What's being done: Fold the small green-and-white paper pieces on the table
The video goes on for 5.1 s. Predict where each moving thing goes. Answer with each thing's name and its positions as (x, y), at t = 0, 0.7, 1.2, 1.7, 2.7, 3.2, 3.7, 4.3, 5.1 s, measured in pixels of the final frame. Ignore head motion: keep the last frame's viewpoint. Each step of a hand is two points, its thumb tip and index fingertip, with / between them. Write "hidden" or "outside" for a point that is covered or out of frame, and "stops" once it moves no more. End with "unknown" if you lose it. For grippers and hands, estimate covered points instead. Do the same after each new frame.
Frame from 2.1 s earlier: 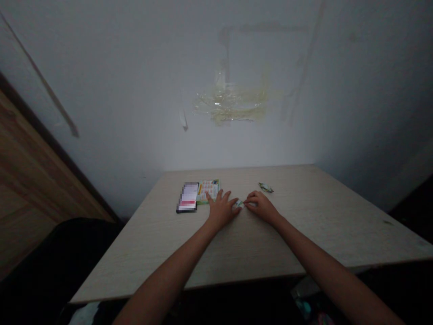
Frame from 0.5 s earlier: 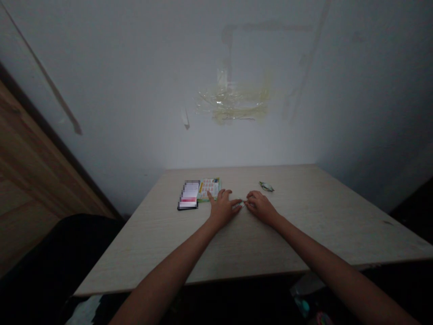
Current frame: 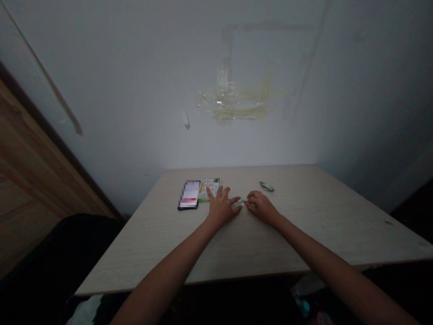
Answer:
left hand: (242, 206)/(240, 198) (242, 206)/(240, 198) (241, 206)/(240, 198) (241, 206)/(240, 197) (238, 204)/(240, 197) (236, 204)/(236, 199) (233, 204)/(234, 201) (232, 206)/(234, 202) (234, 208)/(234, 206)

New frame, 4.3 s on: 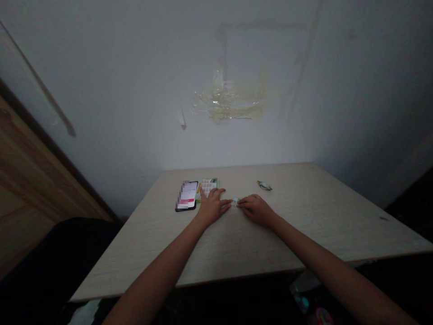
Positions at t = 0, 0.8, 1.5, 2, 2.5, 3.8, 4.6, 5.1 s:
right hand: (243, 208)/(237, 208) (243, 209)/(237, 208) (244, 208)/(237, 207) (244, 208)/(237, 206) (244, 207)/(237, 206) (242, 203)/(243, 196) (247, 198)/(247, 200) (245, 196)/(246, 198)

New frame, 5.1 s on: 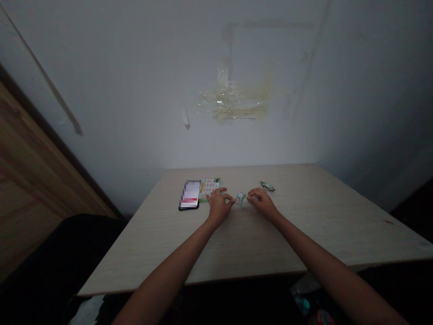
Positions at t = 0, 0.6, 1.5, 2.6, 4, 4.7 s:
left hand: (234, 200)/(233, 201) (233, 200)/(234, 196) (238, 205)/(235, 198) (240, 206)/(237, 198) (239, 205)/(236, 198) (234, 203)/(235, 199)
right hand: (248, 197)/(248, 198) (245, 203)/(245, 201) (245, 204)/(242, 201) (246, 204)/(242, 202) (248, 205)/(243, 203) (246, 207)/(240, 205)

